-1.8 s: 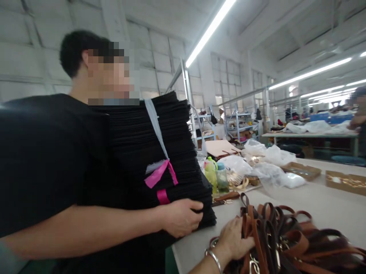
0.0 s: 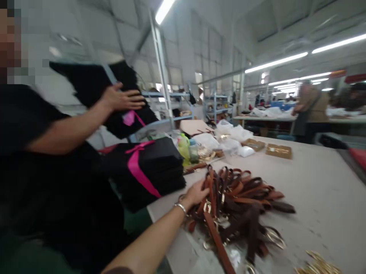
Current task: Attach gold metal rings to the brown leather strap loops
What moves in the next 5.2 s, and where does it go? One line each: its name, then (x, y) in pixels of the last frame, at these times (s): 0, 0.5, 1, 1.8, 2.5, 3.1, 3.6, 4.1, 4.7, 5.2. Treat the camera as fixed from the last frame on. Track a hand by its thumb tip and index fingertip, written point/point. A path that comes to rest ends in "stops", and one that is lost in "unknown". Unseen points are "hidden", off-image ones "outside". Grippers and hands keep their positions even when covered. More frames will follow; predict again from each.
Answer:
tan leather strap loop with gold clasp: (218, 242) (217, 241) (226, 233) outside (274, 267) (260, 246) (262, 257) outside outside outside
left hand: (211, 188)/(210, 181) (209, 187)/(208, 180) (207, 179)/(205, 175) outside outside (264, 273)/(260, 267) outside outside outside outside

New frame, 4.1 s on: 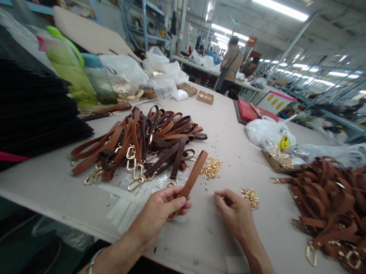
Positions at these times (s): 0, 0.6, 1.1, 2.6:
tan leather strap loop with gold clasp: (190, 183) (195, 185) (198, 187) (200, 192)
left hand: (191, 199)/(190, 194) (193, 205)/(196, 198) (192, 209)/(198, 195) (203, 217)/(203, 206)
right hand: (217, 196)/(215, 199) (196, 203)/(193, 202) (193, 209)/(190, 207) (249, 209)/(245, 206)

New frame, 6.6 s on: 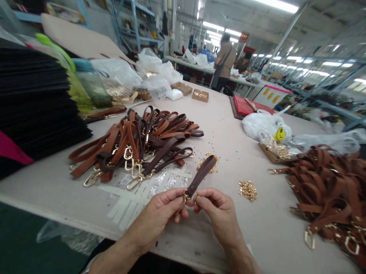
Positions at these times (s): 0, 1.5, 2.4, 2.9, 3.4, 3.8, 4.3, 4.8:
dark brown leather strap loop with gold clasp: (197, 180) (206, 193) (204, 190) (206, 187) (210, 191) (292, 188) (285, 197) (285, 197)
dark brown leather strap loop with gold clasp: (160, 164) (160, 164) (160, 164) (160, 164) (160, 164) (169, 159) (169, 166) (170, 166)
left hand: (188, 198)/(195, 196) (197, 202)/(198, 198) (198, 202)/(199, 200) (194, 204)/(199, 201) (205, 209)/(209, 206) (158, 171)/(156, 165) (158, 170)/(157, 170) (170, 183)/(170, 180)
right hand: (197, 197)/(196, 198) (214, 202)/(219, 196) (231, 194)/(230, 192) (206, 204)/(202, 205) (211, 204)/(221, 194) (287, 198)/(292, 192) (219, 176)/(215, 173) (219, 172)/(217, 175)

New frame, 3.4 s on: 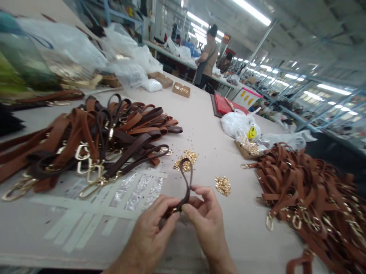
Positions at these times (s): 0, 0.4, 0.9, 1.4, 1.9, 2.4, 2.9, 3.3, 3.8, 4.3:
dark brown leather strap loop with gold clasp: (186, 192) (260, 182) (254, 190) stops
dark brown leather strap loop with gold clasp: (132, 165) (140, 160) (140, 167) (140, 169) (156, 180) (178, 185) (167, 187) (173, 188) (183, 189) (172, 182)
left hand: (179, 213)/(184, 209) (124, 174)/(124, 167) (125, 173)/(125, 172) (137, 188)/(139, 184) (147, 203)/(155, 192) (159, 209)/(164, 193) (160, 207)/(166, 194) (159, 214)/(162, 199) (168, 212)/(172, 203) (167, 205)/(164, 199)
right hand: (185, 207)/(196, 195) (255, 192)/(260, 185) (197, 175)/(193, 172) (197, 171)/(195, 173) (192, 182)/(193, 184) (170, 209)/(171, 206) (162, 209)/(162, 208) (162, 210)/(164, 208) (171, 209)/(184, 199) (221, 175)/(220, 168)

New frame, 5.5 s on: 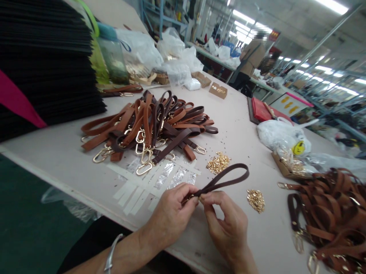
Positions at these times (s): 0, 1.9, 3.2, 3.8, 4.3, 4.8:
dark brown leather strap loop with gold clasp: (216, 183) (291, 208) (303, 213) stops
dark brown leather strap loop with gold clasp: (168, 148) (167, 146) (197, 173) (208, 179) (219, 184) (217, 188)
left hand: (196, 198)/(202, 198) (157, 161)/(153, 159) (186, 187)/(193, 181) (191, 194)/(198, 184) (196, 198)/(198, 192) (203, 197)/(200, 194)
right hand: (209, 203)/(204, 206) (295, 212)/(298, 209) (216, 176)/(212, 178) (198, 197)/(195, 197) (201, 199)/(209, 198) (252, 191)/(248, 187)

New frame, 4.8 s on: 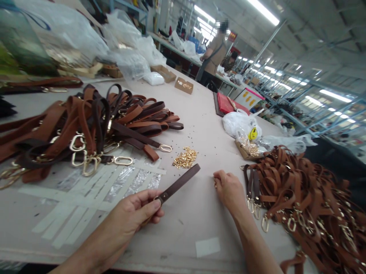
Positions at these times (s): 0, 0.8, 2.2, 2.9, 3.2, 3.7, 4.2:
dark brown leather strap loop with gold clasp: (174, 187) (175, 182) (255, 183) stops
dark brown leather strap loop with gold clasp: hidden hidden hidden (104, 152) (114, 150) (141, 166) (170, 181)
left hand: (164, 199)/(164, 196) (158, 202)/(165, 199) (101, 156)/(90, 151) (94, 177)/(97, 157) (100, 170)/(101, 170) (132, 185)/(136, 179) (149, 204)/(159, 189)
right hand: (219, 180)/(215, 177) (171, 200)/(169, 207) (229, 188)/(228, 183) (177, 177)/(169, 170) (175, 176)/(169, 171) (172, 187)/(172, 183) (163, 204)/(165, 201)

